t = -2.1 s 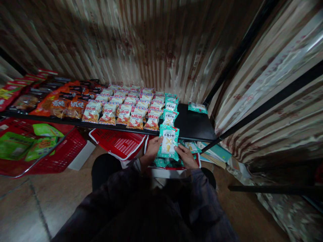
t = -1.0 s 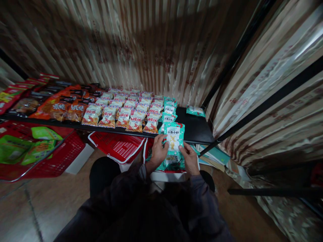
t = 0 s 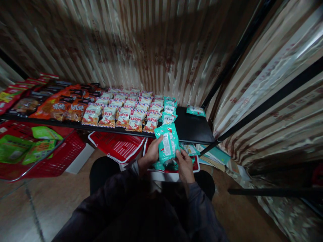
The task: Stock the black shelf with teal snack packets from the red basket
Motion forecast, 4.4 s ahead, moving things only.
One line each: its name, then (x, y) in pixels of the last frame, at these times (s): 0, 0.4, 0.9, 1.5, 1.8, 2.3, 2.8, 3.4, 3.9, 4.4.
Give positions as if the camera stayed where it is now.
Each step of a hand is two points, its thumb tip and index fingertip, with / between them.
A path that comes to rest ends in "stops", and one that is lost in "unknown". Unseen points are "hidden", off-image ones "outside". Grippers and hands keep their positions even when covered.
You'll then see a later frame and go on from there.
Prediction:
teal snack packet: (168, 142) (167, 142) (167, 141) (168, 142) (172, 144) (183, 136) (181, 123) (182, 119) (186, 117) (187, 114)
left hand: (163, 136)/(167, 137) (163, 131)/(164, 134) (162, 129)/(164, 133) (167, 130)/(168, 134) (172, 135)/(174, 132) (176, 140)/(173, 136) unknown
right hand: (177, 150)/(176, 148) (174, 153)/(175, 149) (172, 153)/(175, 146) (173, 152)/(174, 143) (168, 155)/(175, 142) (186, 144)/(184, 140) (186, 128)/(182, 126) (188, 123)/(182, 123) (192, 121)/(187, 123) (193, 122)/(190, 120)

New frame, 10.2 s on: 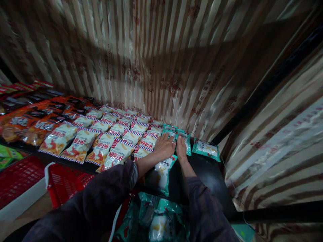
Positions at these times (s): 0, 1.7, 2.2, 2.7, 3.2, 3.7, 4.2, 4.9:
left hand: (174, 142)/(172, 137) (136, 126)/(135, 120) (125, 147)/(124, 135) (118, 146)/(117, 136) (120, 145)/(120, 137) (116, 148)/(116, 137) (114, 148)/(113, 137) (111, 145)/(110, 135)

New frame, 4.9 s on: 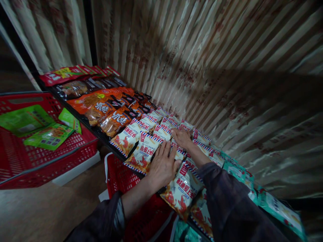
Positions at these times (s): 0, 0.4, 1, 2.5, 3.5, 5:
left hand: (179, 161)/(176, 147) (157, 151)/(154, 135) (148, 157)/(145, 139) (149, 158)/(155, 138) (154, 155)/(155, 137) (158, 151)/(156, 137)
right hand: (172, 131)/(170, 131) (169, 136)/(166, 130) (155, 151)/(153, 140) (164, 131)/(161, 131) (166, 133)/(168, 127) (165, 165)/(169, 153)

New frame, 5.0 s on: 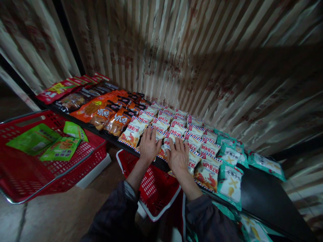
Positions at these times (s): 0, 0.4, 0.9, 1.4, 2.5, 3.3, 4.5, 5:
left hand: (160, 139)/(156, 128) (160, 140)/(158, 132) (166, 149)/(169, 142) (174, 156)/(176, 148) (169, 153)/(172, 144) (154, 144)/(152, 133) (174, 155)/(177, 146) (181, 159)/(185, 151)
right hand: (168, 149)/(170, 139) (168, 149)/(169, 139) (175, 149)/(175, 137) (176, 171)/(180, 158) (178, 163)/(183, 151) (176, 164)/(181, 152) (179, 163)/(182, 150) (184, 166)/(191, 152)

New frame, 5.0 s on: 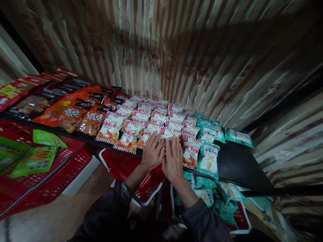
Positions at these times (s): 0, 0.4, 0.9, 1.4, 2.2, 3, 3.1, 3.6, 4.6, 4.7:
left hand: (162, 148)/(166, 140) (169, 150)/(170, 139) (172, 149)/(169, 136) (176, 151)/(177, 141) (187, 153)/(186, 140) (188, 151)/(184, 137) (188, 151)/(185, 137) (192, 154)/(192, 140) (204, 122)/(196, 117) (203, 121)/(196, 117)
right hand: (165, 153)/(169, 139) (186, 160)/(196, 148) (184, 155)/(193, 143) (184, 152)/(193, 140) (191, 137)/(194, 130) (190, 133)/(191, 128) (192, 133)/(193, 127) (220, 135)/(222, 129) (212, 122)/(208, 119) (211, 122)/(208, 119)

